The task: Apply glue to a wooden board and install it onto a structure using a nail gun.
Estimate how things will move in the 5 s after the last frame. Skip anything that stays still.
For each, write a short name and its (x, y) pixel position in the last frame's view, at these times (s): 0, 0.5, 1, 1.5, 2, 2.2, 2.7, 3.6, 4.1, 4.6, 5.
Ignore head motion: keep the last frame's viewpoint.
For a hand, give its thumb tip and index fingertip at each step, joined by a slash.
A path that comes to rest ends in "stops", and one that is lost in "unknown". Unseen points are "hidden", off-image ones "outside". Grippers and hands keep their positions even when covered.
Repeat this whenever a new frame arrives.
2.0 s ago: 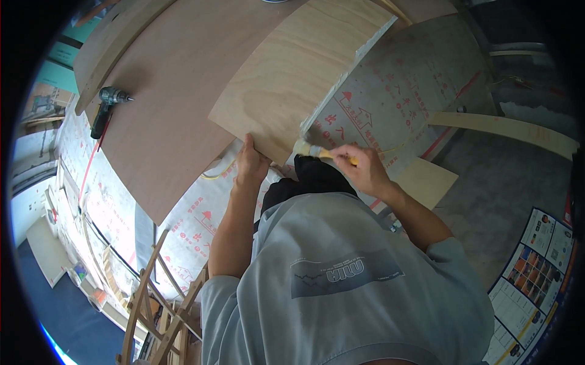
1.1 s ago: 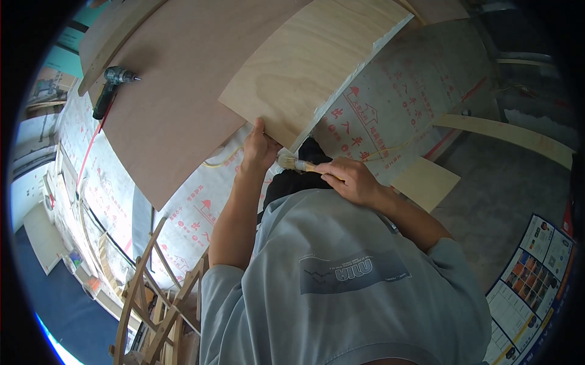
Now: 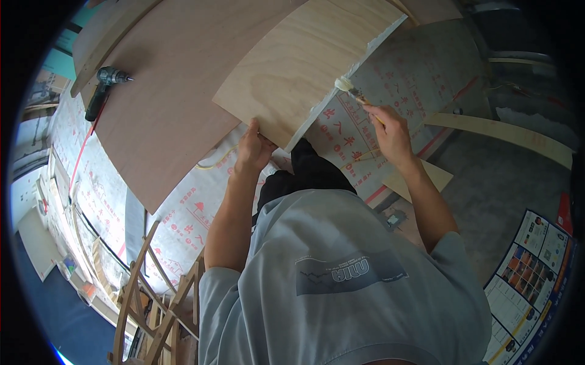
thin plywood board: (303, 62) (305, 63) (305, 62) (307, 58) (309, 56) (312, 56) (312, 58) (305, 63) (312, 55) (302, 48) (301, 51)
glue brush with yellow handle: (357, 96) (362, 86) (344, 108) (390, 52) (408, 26) (416, 21) (419, 24) (301, 164) (327, 143) outside hidden
left hand: (254, 119)/(271, 117) (251, 121)/(268, 119) (249, 124)/(265, 122) (246, 126)/(261, 122) (242, 130)/(255, 128) (241, 131)/(255, 129) (245, 127)/(259, 126) (253, 119)/(270, 115) (253, 120)/(270, 114) (233, 128)/(246, 119) (240, 131)/(253, 127)
right hand: (368, 123)/(360, 116) (380, 100)/(375, 95) (370, 113)/(365, 109) (403, 62)/(399, 59) (420, 32)/(415, 30) (424, 25)/(421, 23) (428, 29)/(425, 27) (325, 176)/(319, 173) (349, 157)/(344, 153) outside outside

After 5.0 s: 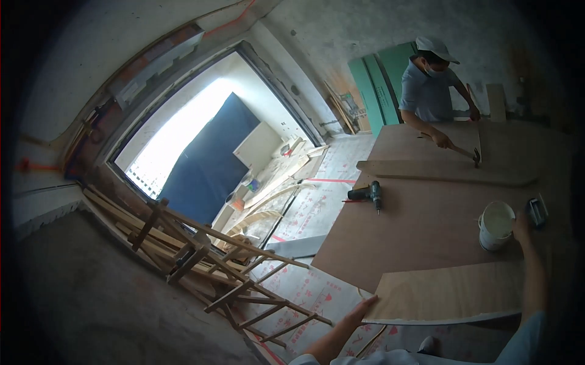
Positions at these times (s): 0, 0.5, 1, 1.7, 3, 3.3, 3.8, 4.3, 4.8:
thin plywood board: (452, 293) (454, 276) (463, 286) (426, 316) (220, 321) (183, 357) (138, 318) (108, 255) (120, 228)
left hand: (377, 296)/(385, 302) (372, 282)/(379, 287) (376, 293)/(381, 298) (332, 320)/(342, 321) (254, 348)/(251, 337) outside (149, 342)/(144, 338) (115, 259)/(115, 257) (130, 241)/(133, 240)
right hand: (517, 218)/(520, 218) (501, 328)/(494, 330) (467, 295)/(474, 284) (460, 266)/(452, 253) (255, 298)/(249, 303) (251, 324)/(252, 328) (207, 235)/(206, 226) (139, 190)/(142, 189) (156, 219)/(159, 217)

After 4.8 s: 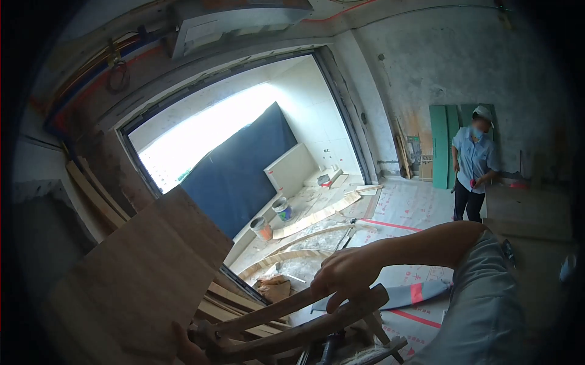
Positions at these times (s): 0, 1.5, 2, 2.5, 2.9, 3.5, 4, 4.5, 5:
thin plywood board: (137, 283) (147, 310) (155, 318) (157, 326) (162, 346) (177, 351) (113, 319) (31, 257) hidden
pneumatic nail gun: (331, 347) hidden hidden hidden hidden (200, 353) (164, 156) (162, 214) (133, 215)
left hand: (170, 324)/(173, 317) (175, 340)/(194, 342) (193, 337)/(204, 337) (200, 336)/(214, 336) (205, 339)/(223, 339) (216, 333)/(241, 340) (150, 309)/(166, 318) (58, 260)/(65, 272) unknown
right hand: (334, 312)/(320, 300) (267, 348)/(277, 349) (184, 306)/(190, 312) (218, 339)/(224, 346) outside outside (154, 146)/(154, 148) (154, 206)/(156, 206) (130, 203)/(128, 206)

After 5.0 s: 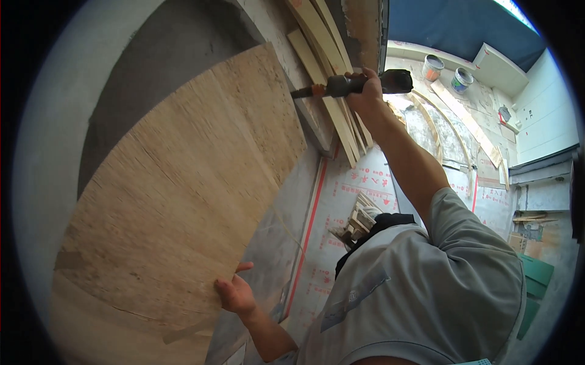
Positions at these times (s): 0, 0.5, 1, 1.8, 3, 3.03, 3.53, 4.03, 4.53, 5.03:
thin plywood board: (174, 205) (194, 126) outside hidden hidden hidden hidden hidden hidden hidden
pneumatic nail gun: (358, 84) (411, 105) (464, 61) hidden hidden hidden hidden hidden hidden hidden
left hand: (215, 284)/(206, 258) (237, 218)/(243, 200) (308, 39)/(299, 26) unknown
right hand: (363, 69)/(359, 73) (405, 102)/(391, 86) (457, 52)/(449, 45) unknown

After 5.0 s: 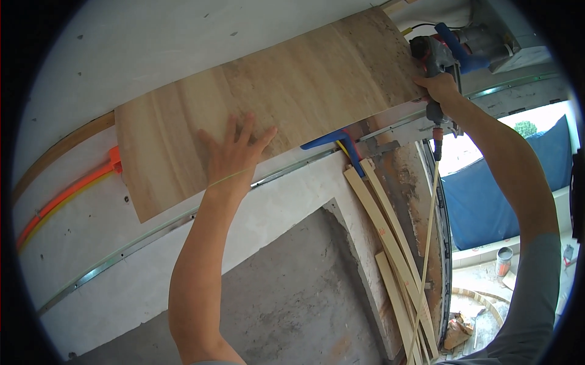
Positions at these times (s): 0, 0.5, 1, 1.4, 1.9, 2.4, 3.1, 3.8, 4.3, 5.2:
thin plywood board: (265, 106) (267, 108) (272, 111) (275, 111) (274, 111) (280, 108) (286, 110) (297, 102) (295, 107) (301, 110)
left hand: (243, 151)/(270, 128) (238, 159)/(266, 135) (250, 153)/(278, 132) (252, 151)/(281, 131) (257, 151)/(283, 131) (249, 158)/(280, 131) (249, 157)/(281, 130) (265, 153)/(293, 127) (254, 156)/(285, 128) (259, 161)/(271, 137)
right hand: (413, 78)/(424, 90) (407, 78)/(418, 88) (412, 77)/(424, 87) (413, 77)/(424, 86) (414, 76)/(424, 83) (407, 75)/(421, 80) (408, 72)/(419, 75) (419, 68)/(429, 71) (415, 70)/(427, 71) (417, 71)/(425, 75)

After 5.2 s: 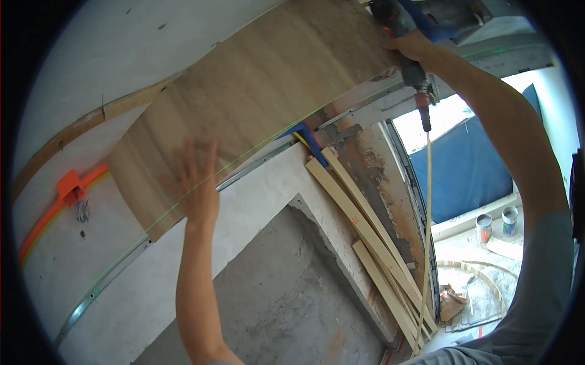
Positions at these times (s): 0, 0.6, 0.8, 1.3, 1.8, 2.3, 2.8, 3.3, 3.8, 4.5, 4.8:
thin plywood board: (247, 100) (215, 115) (213, 113) (225, 105) (225, 103) (237, 104) (219, 125) (196, 114) (212, 107) (230, 110) (236, 101)
pneumatic nail gun: (407, 41) (405, 41) (403, 42) (402, 42) (401, 39) (404, 40) (411, 35) (407, 39) (400, 43) (403, 44) (403, 54)
left hand: (207, 168)/(216, 137) (201, 169)/(208, 140) (198, 163)/(207, 136) (192, 167)/(213, 136) (197, 167)/(217, 128) (266, 126)/(271, 86) (289, 122)/(291, 96) (263, 112)/(276, 88) (253, 122)/(273, 99) (276, 116)/(288, 73) (276, 112)/(288, 75)
right hand: (379, 43)/(389, 47) (376, 42)/(390, 44) (376, 43)/(391, 44) (377, 43)/(388, 44) (373, 42)/(387, 43) (375, 43)/(395, 44) (382, 38)/(391, 40) (376, 40)/(389, 45) (366, 44)/(379, 46) (368, 44)/(381, 45) (376, 55)/(386, 61)

